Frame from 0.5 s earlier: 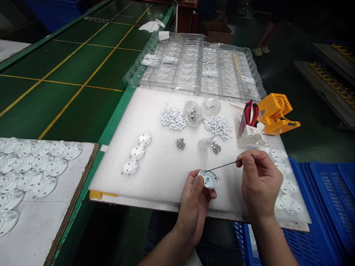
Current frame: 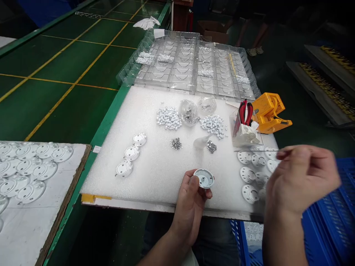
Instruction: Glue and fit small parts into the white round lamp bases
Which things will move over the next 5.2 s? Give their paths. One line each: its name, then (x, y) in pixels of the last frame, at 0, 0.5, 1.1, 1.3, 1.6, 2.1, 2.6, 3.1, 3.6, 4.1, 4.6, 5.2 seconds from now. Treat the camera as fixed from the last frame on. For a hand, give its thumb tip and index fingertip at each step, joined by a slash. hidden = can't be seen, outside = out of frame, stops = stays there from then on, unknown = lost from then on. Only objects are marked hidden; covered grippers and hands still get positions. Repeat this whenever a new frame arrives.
white round lamp base: (204, 178) (205, 178) (206, 184) (205, 185) (177, 171) (142, 130) (147, 128) (148, 128) (147, 127) stops
white round lamp base: (250, 194) (250, 194) (250, 194) (250, 194) (250, 194) (250, 194) (250, 194) (250, 194) (250, 194) (236, 190) (205, 174) (202, 175)
thin metal rod: (266, 151) (258, 129) stops
left hand: (196, 172)/(201, 175) (198, 173)/(203, 175) (212, 192)/(204, 166) (213, 193)/(207, 166) (183, 176)/(181, 159) (144, 133)/(143, 123) (151, 132)/(147, 119) (149, 134)/(152, 125) (148, 133)/(152, 128) (228, 199)/(239, 189) (207, 174)/(214, 172) (203, 172)/(210, 168)
right hand: (294, 146)/(288, 156) (254, 148)/(250, 142) (208, 177)/(199, 172) (205, 177)/(197, 174) (204, 176)/(197, 164) (204, 174)/(196, 172) (205, 174)/(197, 172) (206, 173)/(197, 171) (263, 199)/(262, 191) (237, 197)/(239, 187) (222, 161)/(223, 162) (214, 152)/(213, 156)

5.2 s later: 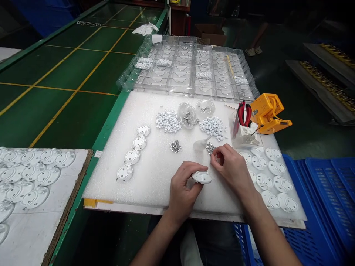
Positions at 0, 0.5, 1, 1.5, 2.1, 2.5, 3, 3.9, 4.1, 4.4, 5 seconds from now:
white round lamp base: (201, 177) (200, 178) (200, 177) (201, 177) (202, 178) (202, 178) (202, 178) (203, 178) (204, 179) (206, 180) (209, 183)
tiny metal insert: hidden (211, 154) (218, 157) (227, 184) (226, 182) (230, 183) (227, 183) (230, 184) (229, 183) (225, 187) (215, 182)
left hand: (203, 175)/(209, 170) (202, 175)/(207, 170) (203, 175)/(207, 171) (203, 176)/(208, 171) (204, 176)/(209, 171) (204, 176)/(209, 171) (204, 176)/(210, 172) (205, 177)/(210, 172) (204, 177)/(211, 172) (206, 179)/(214, 171) (208, 181)/(217, 175)
right hand: (214, 154)/(213, 158) (214, 155)/(213, 157) (220, 160)/(221, 164) (234, 186)/(231, 185) (229, 185)/(226, 184) (233, 185)/(230, 186) (231, 185)/(228, 187) (235, 185)/(233, 187) (232, 185)/(231, 188) (225, 187)/(226, 191) (213, 185)/(215, 187)

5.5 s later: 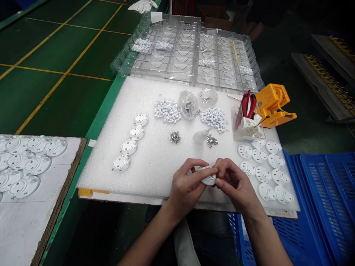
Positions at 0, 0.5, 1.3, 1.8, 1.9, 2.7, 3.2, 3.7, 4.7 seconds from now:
white round lamp base: (209, 177) (217, 174) (214, 175) (200, 171) (201, 171) (201, 168) (204, 169) stops
translucent glue bottle: (200, 140) (200, 140) (200, 140) (216, 136) (229, 140) (250, 161) (249, 164) (245, 165) (245, 165)
left hand: (210, 175)/(219, 172) (220, 180)/(223, 164) (222, 189)/(217, 167) (198, 172)/(198, 164) (200, 171)/(200, 165) (204, 166)/(198, 165) (207, 168)/(200, 165) (211, 170)/(201, 166) (211, 169)/(201, 166)
right hand: (214, 179)/(220, 180) (221, 172)/(224, 173) (218, 168)/(217, 168) (205, 141)/(207, 139) (210, 145)/(214, 142) (247, 153)/(246, 172) (243, 152)/(245, 173) (238, 153)/(243, 174) (237, 154)/(242, 175)

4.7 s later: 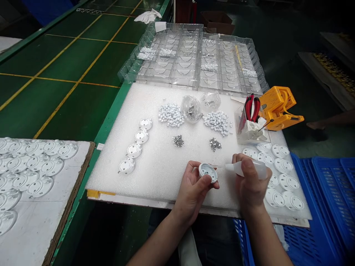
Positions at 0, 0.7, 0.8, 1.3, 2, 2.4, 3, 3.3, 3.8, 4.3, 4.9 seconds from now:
white round lamp base: (209, 174) (206, 175) (206, 174) (207, 174) (206, 175) (206, 175) (205, 174) (201, 174) (204, 170) (203, 173) (206, 174)
thin metal rod: (266, 125) (266, 125) (266, 125) (268, 127) (231, 161) (228, 161) (274, 132) (269, 130) stops
translucent glue bottle: (248, 169) (203, 140) (202, 141) (201, 142) (201, 142) (201, 142) (201, 142) (201, 142) (241, 141) (245, 154) (251, 157)
left hand: (213, 172)/(204, 170) (210, 176)/(202, 171) (210, 176)/(202, 171) (211, 176)/(202, 171) (209, 176)/(203, 171) (209, 176)/(203, 171) (206, 174)/(203, 171) (199, 175)/(202, 171) (212, 169)/(214, 166) (208, 170)/(207, 171) (208, 171)/(210, 172)
right hand: (240, 158)/(246, 179) (201, 140)/(202, 137) (201, 141)/(204, 135) (266, 120)/(269, 126) (269, 144)/(262, 153) (257, 146)/(252, 155) (307, 127)/(310, 125) (224, 138)/(227, 131) (237, 143)/(242, 140) (251, 137)/(246, 156) (252, 142)/(252, 168)

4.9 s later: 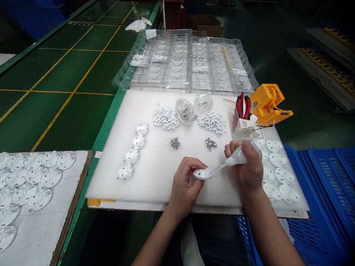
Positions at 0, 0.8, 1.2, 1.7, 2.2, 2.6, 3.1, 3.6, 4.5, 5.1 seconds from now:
white round lamp base: (202, 174) (202, 175) (203, 176) (202, 176) (202, 175) (202, 175) (202, 175) (201, 176) (189, 179) (190, 179)
translucent glue bottle: (242, 154) (240, 154) (240, 154) (240, 154) (240, 155) (239, 156) (244, 142) (205, 131) hidden hidden
left hand: (204, 170)/(206, 171) (205, 172)/(207, 173) (205, 172)/(206, 172) (204, 173)/(206, 173) (205, 172)/(206, 172) (204, 172)/(206, 173) (203, 173)/(206, 173) (203, 175)/(204, 175) (191, 177)/(189, 177) (192, 178)/(190, 177)
right hand: (242, 140)/(246, 164) (239, 141)/(244, 164) (238, 141)/(243, 164) (236, 142)/(243, 165) (239, 141)/(244, 165) (236, 142)/(242, 164) (259, 132)/(239, 151) (200, 136)/(205, 136) (165, 128)/(163, 133) (171, 145)/(174, 149)

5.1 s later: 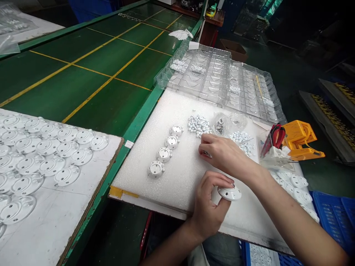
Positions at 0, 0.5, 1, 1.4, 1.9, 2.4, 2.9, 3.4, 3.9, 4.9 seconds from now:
white round lamp base: (230, 193) (225, 185) (230, 187) (233, 187) (235, 187) (236, 187) (236, 188) (236, 189) (237, 188) (239, 193)
thin metal rod: (290, 161) (290, 161) (290, 161) (290, 161) (295, 159) (325, 175) (266, 173) (268, 173) (345, 170) (313, 161)
left hand: (230, 192)/(232, 191) (229, 183)/(227, 181) (240, 184)/(239, 176) (240, 186)/(242, 177) (240, 186)/(242, 177) (240, 186)/(244, 179) (242, 188)/(244, 180) (242, 187)/(245, 180) (241, 187)/(246, 179) (238, 193)/(252, 179)
right hand: (203, 152)/(205, 157) (213, 151)/(214, 155) (237, 172)/(237, 175) (281, 166)/(281, 168) (304, 151)/(302, 161) outside (312, 164)/(298, 174) (306, 163)/(294, 173) outside/(343, 170) (251, 182)/(243, 175)

